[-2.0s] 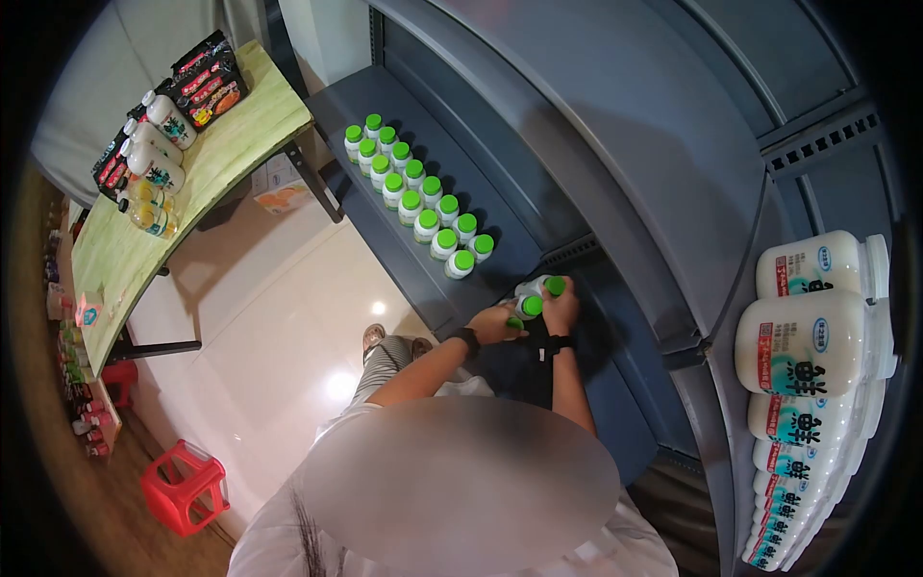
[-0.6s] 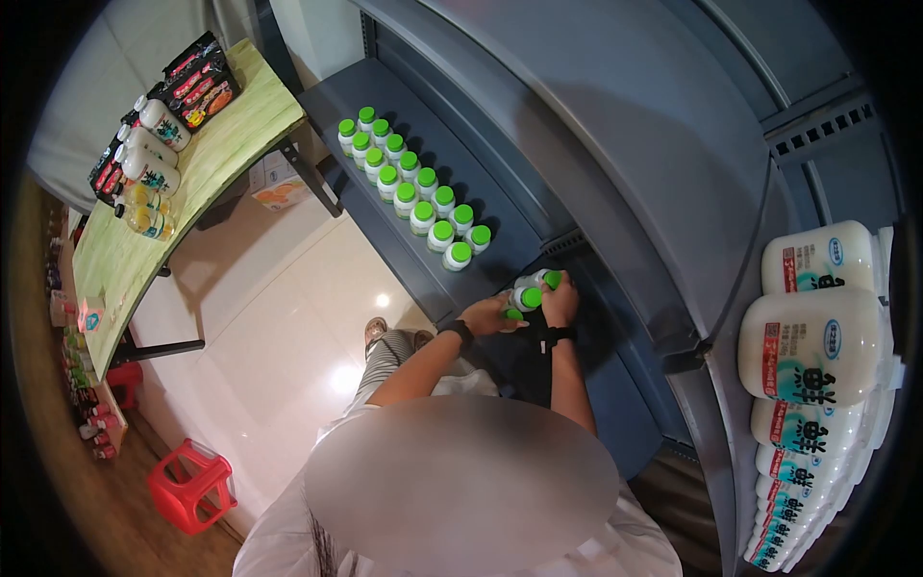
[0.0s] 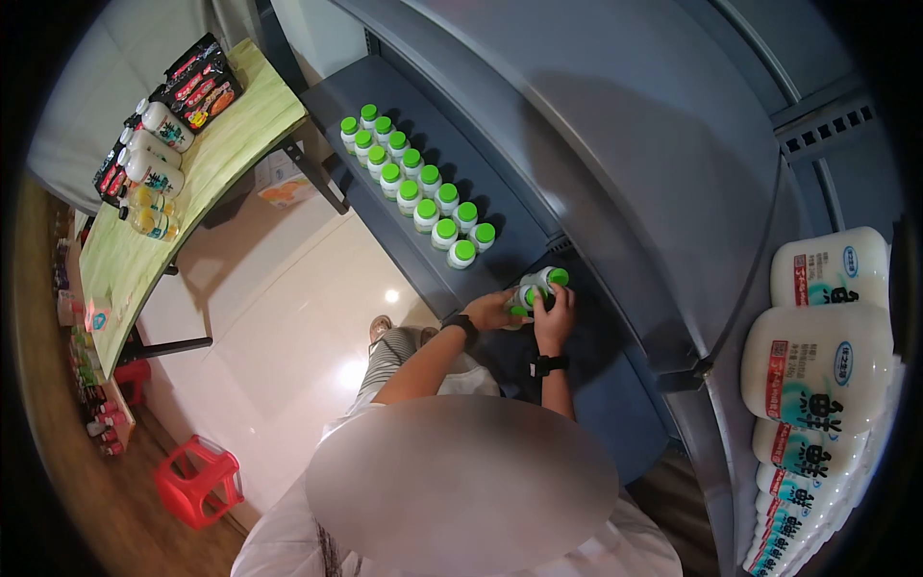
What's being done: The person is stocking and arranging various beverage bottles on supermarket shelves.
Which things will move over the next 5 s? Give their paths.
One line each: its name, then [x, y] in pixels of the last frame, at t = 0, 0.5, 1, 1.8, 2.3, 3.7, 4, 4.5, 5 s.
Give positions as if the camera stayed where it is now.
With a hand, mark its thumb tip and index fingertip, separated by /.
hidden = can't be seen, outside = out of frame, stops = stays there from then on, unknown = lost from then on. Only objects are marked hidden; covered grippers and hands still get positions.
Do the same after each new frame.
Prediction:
left hand: [526, 324]/[524, 290] [522, 326]/[511, 292] [523, 326]/[506, 291] [526, 325]/[517, 303] [526, 324]/[520, 306] [189, 342]/[191, 333] [166, 337]/[170, 329] [141, 271]/[144, 265] [125, 224]/[120, 217]
right hand: [537, 292]/[554, 282] [524, 301]/[541, 285] [525, 303]/[541, 289] [529, 311]/[546, 295] [528, 311]/[547, 293] [254, 242]/[248, 222] [189, 258]/[184, 242] [181, 205]/[182, 197] [129, 181]/[129, 176]

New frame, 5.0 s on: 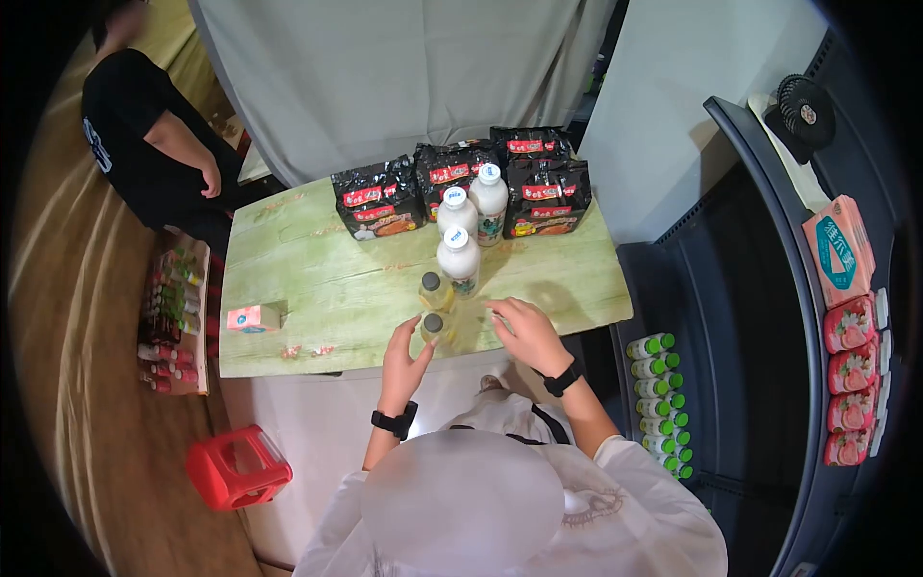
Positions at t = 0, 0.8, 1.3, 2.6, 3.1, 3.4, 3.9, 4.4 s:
yellow drink bottle with black cap: [434, 329] [435, 341] [454, 361] [614, 542] [654, 572] [662, 565] [663, 544] [662, 538]
left hand: [434, 341]/[420, 318] [444, 348]/[436, 321] [455, 372]/[446, 338] [604, 566]/[621, 538] outside/[667, 568] outside/[674, 559] [645, 566]/[665, 547] [635, 558]/[649, 540]
right hand: [495, 321]/[490, 306] [442, 345]/[434, 321] [458, 372]/[461, 352] [634, 568]/[647, 561] outside [672, 575]/[681, 574] [672, 555]/[679, 552] [671, 548]/[679, 544]

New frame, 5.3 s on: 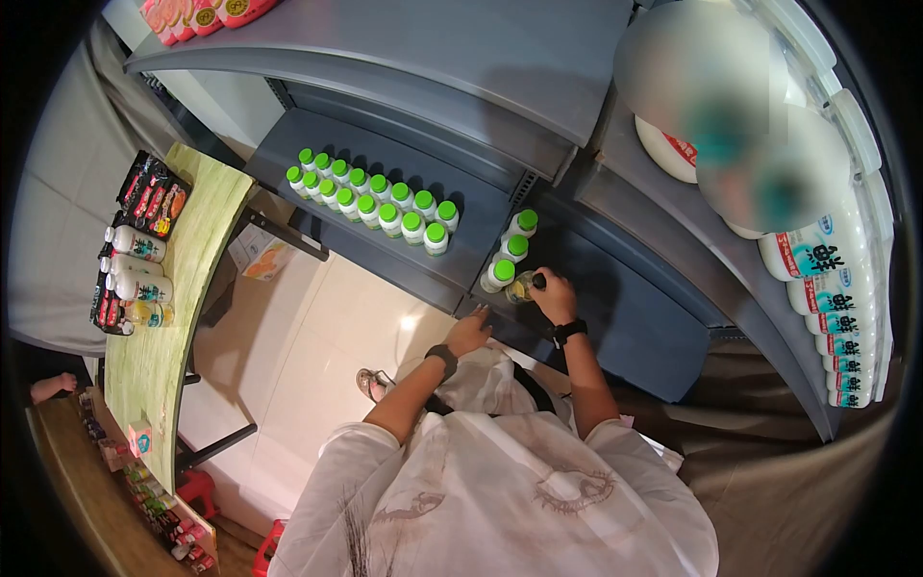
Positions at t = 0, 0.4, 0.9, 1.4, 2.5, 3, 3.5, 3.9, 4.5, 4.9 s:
yellow drink bottle with black cap: [146, 313] [146, 313] [146, 313] [146, 313] [144, 316] [149, 324] [176, 352] [225, 375] [306, 350] [428, 299]
left hand: [488, 330]/[485, 306] [449, 330]/[444, 310] [298, 351]/[296, 336] [218, 385]/[218, 374] [149, 330]/[136, 323] [151, 318]/[140, 318] [179, 350]/[166, 346] [234, 386]/[216, 370] [320, 368]/[297, 340] [437, 326]/[412, 276]
right hand: [531, 287]/[536, 275] [529, 286]/[536, 273] [495, 312]/[523, 279] [273, 315]/[275, 290] [127, 320]/[117, 307] [129, 325]/[121, 313] [152, 359]/[147, 347] [194, 387]/[195, 370] [277, 361]/[283, 342] [407, 305]/[420, 281]

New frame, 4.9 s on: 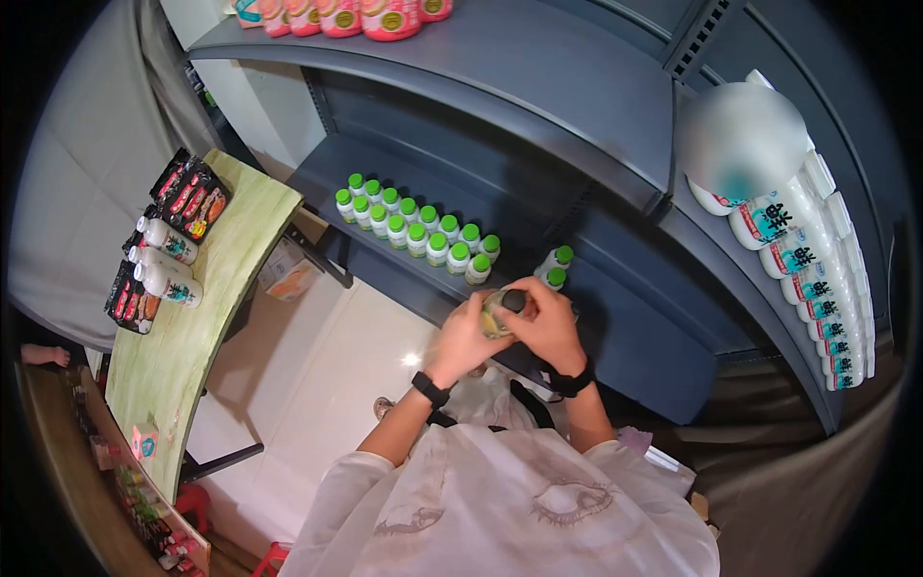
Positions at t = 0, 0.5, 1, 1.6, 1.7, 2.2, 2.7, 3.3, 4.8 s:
yellow drink bottle with black cap: [500, 313] [618, 278] [601, 283] [573, 293] stops
left hand: [510, 336]/[490, 291] [619, 304]/[609, 260] [589, 326]/[587, 301] [575, 331]/[571, 310] [576, 330]/[572, 308] [568, 324]/[569, 302] [504, 329]/[507, 314] [298, 392]/[299, 380] [152, 316]/[146, 305]
right hand: [499, 311]/[510, 292] [627, 273]/[637, 259] [610, 271]/[619, 262] [578, 285]/[587, 275] [577, 283]/[586, 273] [575, 284]/[585, 276] [600, 285]/[610, 276] [409, 275]/[409, 261] [141, 280]/[139, 270]

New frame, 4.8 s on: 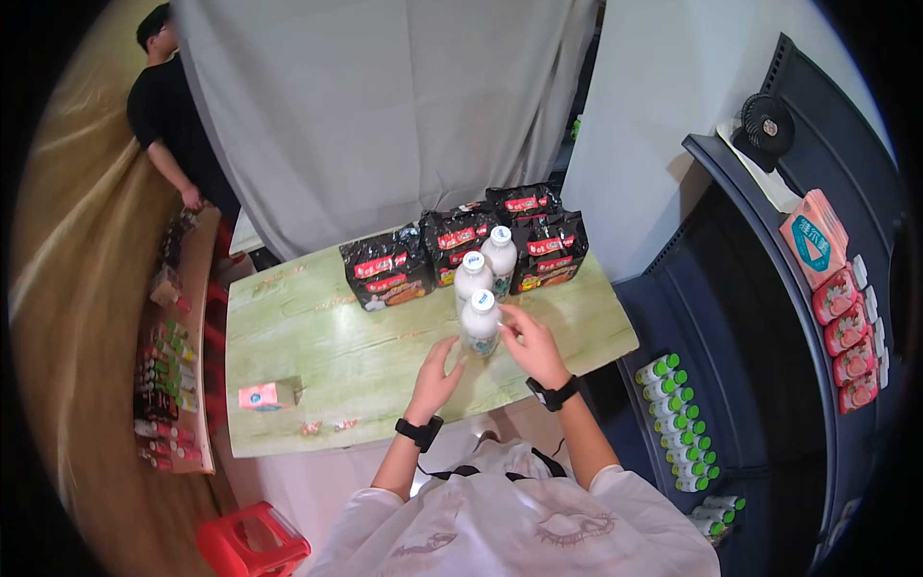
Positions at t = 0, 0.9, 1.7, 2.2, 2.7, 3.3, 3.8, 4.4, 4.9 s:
large white coconut drink bottle: [482, 323] [475, 322] [509, 359] [593, 482] [651, 557] outside outside outside outside
left hand: [464, 363]/[456, 338] [490, 334]/[472, 298] [519, 380]/[513, 339] [596, 514]/[617, 472] outside/[673, 550] outside/[738, 573] [726, 554]/[734, 546] [713, 548]/[716, 543] [718, 561]/[723, 557]
right hand: [501, 330]/[502, 311] [470, 309]/[478, 290] [514, 360]/[529, 344] [604, 499]/[625, 490] [670, 567]/[681, 563] outside outside outside outside

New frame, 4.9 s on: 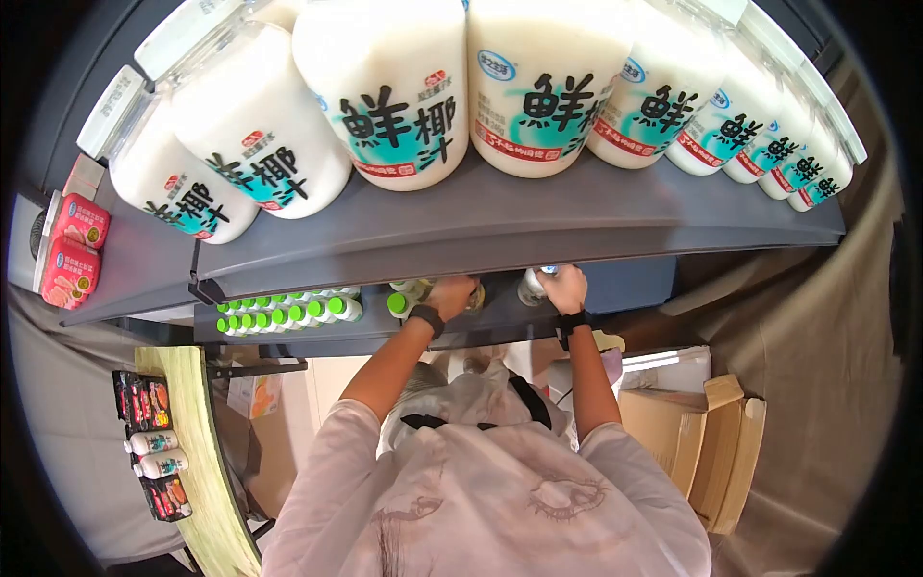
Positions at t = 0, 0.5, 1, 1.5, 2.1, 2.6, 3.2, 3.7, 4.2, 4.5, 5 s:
white bottle with green cap: [402, 303] [402, 303] [402, 303] hidden hidden hidden hidden [408, 305] [403, 305] [399, 305] [378, 316]
large white coconut drink bottle: [538, 284] [535, 287] [540, 288] [540, 288] [539, 297] [537, 296] [535, 295] [528, 291] [529, 285] [529, 285] [508, 296]
right hand: [538, 271]/[552, 259] [537, 275]/[557, 257] [468, 305]/[478, 277] [484, 312]/[493, 288] [550, 290]/[561, 279] [538, 287]/[554, 275] [535, 281]/[552, 265] [524, 284]/[542, 266] [524, 280]/[543, 260] [527, 284]/[543, 261] [513, 307]/[536, 281]

